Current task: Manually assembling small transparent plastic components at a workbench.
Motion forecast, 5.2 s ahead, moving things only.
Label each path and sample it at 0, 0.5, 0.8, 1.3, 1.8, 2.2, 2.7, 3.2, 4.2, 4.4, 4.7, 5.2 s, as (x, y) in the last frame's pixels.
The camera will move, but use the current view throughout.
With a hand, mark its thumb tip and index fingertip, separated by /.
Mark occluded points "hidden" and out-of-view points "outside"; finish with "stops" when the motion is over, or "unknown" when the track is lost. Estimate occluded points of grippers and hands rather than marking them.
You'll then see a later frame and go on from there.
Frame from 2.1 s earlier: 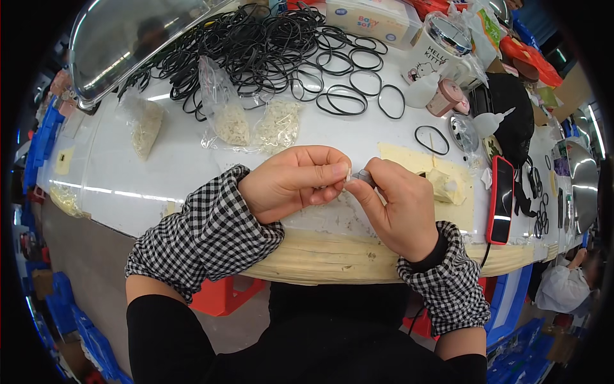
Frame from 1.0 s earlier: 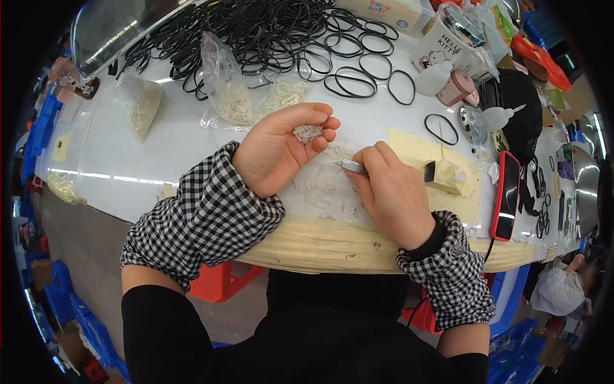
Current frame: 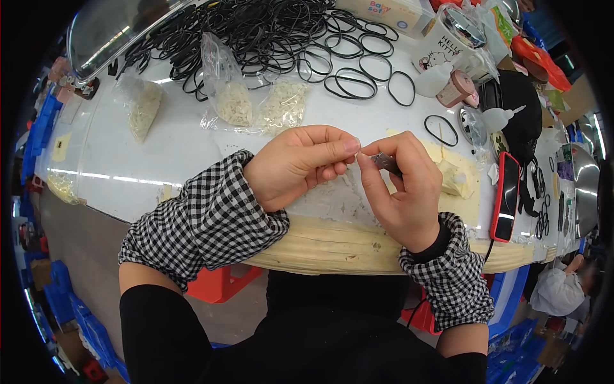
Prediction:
grey metal craft knife: (384, 161) (373, 154) (373, 156) (374, 157) (373, 159) (373, 161) (375, 163) (366, 168) (382, 152) (384, 156) (375, 154) (372, 159)
handful of small translucent plastic pieces: (318, 155) (324, 167) (325, 167) (326, 169) (326, 170) hidden hidden hidden hidden hidden (327, 167) (330, 172)
left hand: (349, 139)/(354, 152) (347, 136)/(354, 154) (349, 137)/(355, 153) (349, 137)/(357, 156) (349, 138)/(358, 156) (348, 137)/(354, 157) (348, 134)/(354, 149) (327, 119)/(333, 125) (350, 143)/(355, 152) (350, 140)/(355, 156) (344, 134)/(354, 157) (350, 137)/(359, 158)
right hand: (367, 166)/(372, 154) (353, 164)/(381, 167) (353, 164)/(380, 169) (355, 164)/(379, 172) (355, 167)/(379, 173) (355, 167)/(380, 175) (355, 165)/(379, 175) (354, 179)/(368, 174) (368, 156)/(376, 151) (363, 157)/(374, 154) (349, 167)/(372, 162) (350, 168)/(376, 172)

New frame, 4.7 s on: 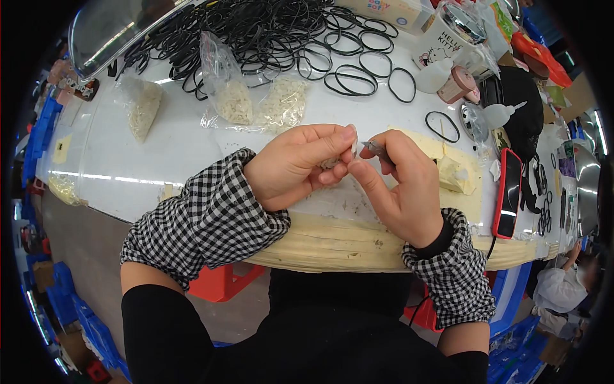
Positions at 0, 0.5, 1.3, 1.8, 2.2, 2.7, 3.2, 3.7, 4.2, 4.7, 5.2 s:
grey metal craft knife: (377, 150) (374, 155) (421, 149) (384, 179) (396, 181) (389, 165) (404, 170) (377, 157) (376, 161) (378, 160) (361, 155)
handful of small translucent plastic pieces: (329, 163) (332, 168) (321, 142) (316, 141) (306, 131) (335, 177) hidden hidden hidden hidden (308, 130)
small translucent plastic piece: (354, 147) (358, 151) (340, 128) hidden hidden hidden hidden hidden hidden hidden hidden
left hand: (346, 130)/(356, 153) (352, 133)/(362, 154) (335, 113)/(341, 124) (325, 110)/(338, 121) (316, 101)/(327, 111) (357, 153)/(368, 166) (354, 141)/(360, 154) (352, 139)/(358, 152) (353, 141)/(359, 155) (352, 136)/(356, 152) (317, 105)/(326, 107)
right hand: (351, 163)/(374, 158) (352, 164)/(378, 168) (388, 147)/(401, 153) (385, 189)/(394, 182) (397, 193)/(407, 189) (375, 167)/(381, 154) (375, 162)/(379, 154) (360, 168)/(387, 171) (358, 171)/(387, 179) (361, 168)/(389, 174) (359, 164)/(365, 156)

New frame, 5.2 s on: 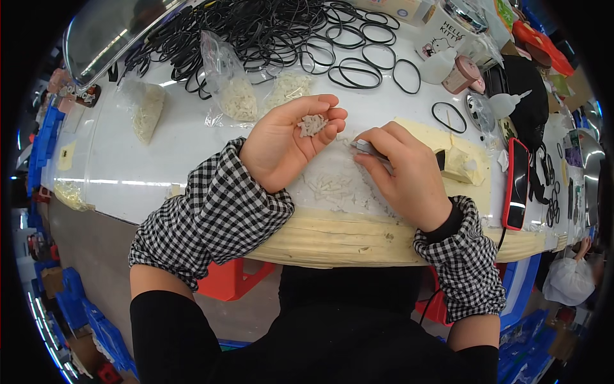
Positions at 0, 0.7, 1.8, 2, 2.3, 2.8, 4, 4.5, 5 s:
grey metal craft knife: (366, 148) (411, 146) (386, 152) (384, 154) (387, 153) (381, 144) (385, 149) (381, 142) (379, 146)
small translucent plastic piece: hidden (365, 142) (369, 151) (368, 154) (368, 154) hidden hidden hidden hidden
left hand: (320, 100)/(329, 102) (352, 129)/(361, 141) (356, 138)/(366, 149) (355, 139)/(365, 151) (356, 140)/(366, 153) (316, 110)/(331, 110) (356, 134)/(359, 144) (350, 121)/(358, 138) (352, 129)/(361, 144)
right hand: (364, 157)/(370, 149) (374, 149)/(380, 138) (365, 162)/(393, 159) (364, 165)/(395, 165) (364, 161)/(393, 164) (370, 155)/(388, 153) (376, 152)/(381, 138) (361, 154)/(385, 154) (361, 156)/(388, 163)

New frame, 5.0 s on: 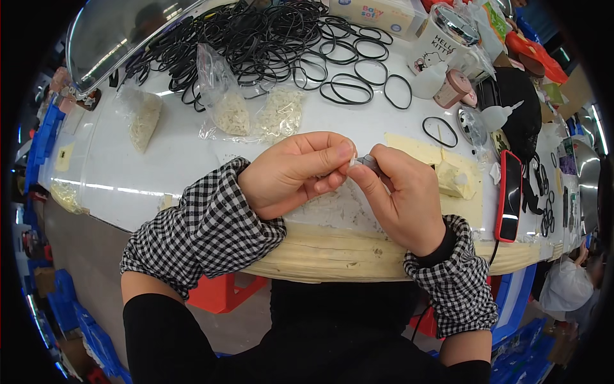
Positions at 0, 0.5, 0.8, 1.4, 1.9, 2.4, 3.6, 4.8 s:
grey metal craft knife: (369, 162) (370, 163) (371, 165) (355, 171) (358, 172) (353, 168) (401, 163) (370, 161)
handful of small translucent plastic pieces: hidden hidden hidden hidden (304, 143) (305, 145) (314, 159) (321, 177)
small translucent plastic piece: (353, 160) (353, 162) (354, 161) (331, 140) (317, 134) hidden hidden hidden
left hand: (342, 145)/(351, 160) (342, 145)/(351, 163) (343, 141)/(345, 161) (329, 130)/(330, 138) (316, 118)/(328, 122) (317, 119)/(330, 126) (334, 128)/(343, 144) (345, 147)/(351, 167)
right hand: (351, 172)/(378, 179) (351, 172)/(376, 178) (352, 175)/(378, 180) (349, 181)/(357, 171) (357, 178)/(363, 169) (352, 176)/(362, 168) (363, 161)/(379, 158) (347, 173)/(377, 177)

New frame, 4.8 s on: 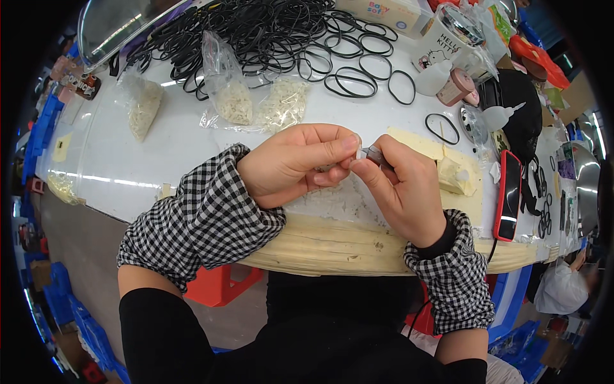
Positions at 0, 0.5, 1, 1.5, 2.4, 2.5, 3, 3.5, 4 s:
grey metal craft knife: (374, 154) (374, 160) (375, 153) (343, 166) (391, 148) (389, 151) (380, 149) (373, 153) (373, 154)
handful of small translucent plastic pieces: (324, 168) (323, 167) (322, 166) (302, 129) (317, 164) (316, 167) hidden hidden hidden
small translucent plastic piece: hidden hidden hidden hidden (364, 139) (362, 145) (358, 147) stops
left hand: (350, 139)/(355, 159) (353, 140)/(356, 160) (348, 135)/(352, 151) (303, 102)/(317, 105) (350, 135)/(356, 152) (352, 137)/(354, 157) (352, 132)/(351, 158) (351, 135)/(351, 153) (353, 133)/(355, 151)
right hand: (351, 165)/(380, 170) (351, 170)/(378, 176) (353, 167)/(380, 171) (340, 179)/(355, 171) (370, 148)/(378, 143) (368, 151)/(376, 145) (351, 160)/(374, 157) (348, 163)/(381, 169) (349, 163)/(381, 173)

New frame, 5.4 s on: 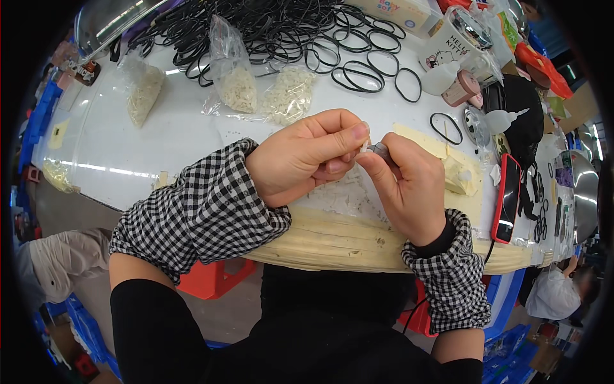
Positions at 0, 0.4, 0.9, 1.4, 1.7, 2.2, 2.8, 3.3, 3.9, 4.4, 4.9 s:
grey metal craft knife: (381, 150) (382, 150) (381, 151) (371, 167) (375, 159) (388, 152) (379, 158) (378, 163) (348, 191) (353, 163) (402, 160)
handful of small translucent plastic pieces: hidden hidden hidden (314, 131) (317, 144) (323, 156) (330, 172) (331, 174) (310, 122) (297, 116) (304, 123)
left hand: (361, 127)/(361, 146) (362, 126)/(361, 146) (362, 126)/(360, 146) (323, 103)/(334, 112) (345, 116)/(350, 128) (358, 127)/(356, 152) (359, 135)/(363, 161) (358, 137)/(365, 162) (319, 94)/(329, 104) (305, 80)/(317, 96) (317, 87)/(323, 105)
right hand: (357, 158)/(387, 166) (357, 157)/(387, 166) (356, 159)/(389, 167) (364, 176)/(373, 168) (370, 166)/(378, 156) (363, 163)/(381, 155) (361, 164)/(386, 165) (360, 168)/(387, 170) (349, 198)/(358, 185) (367, 165)/(360, 133) (403, 167)/(399, 153)

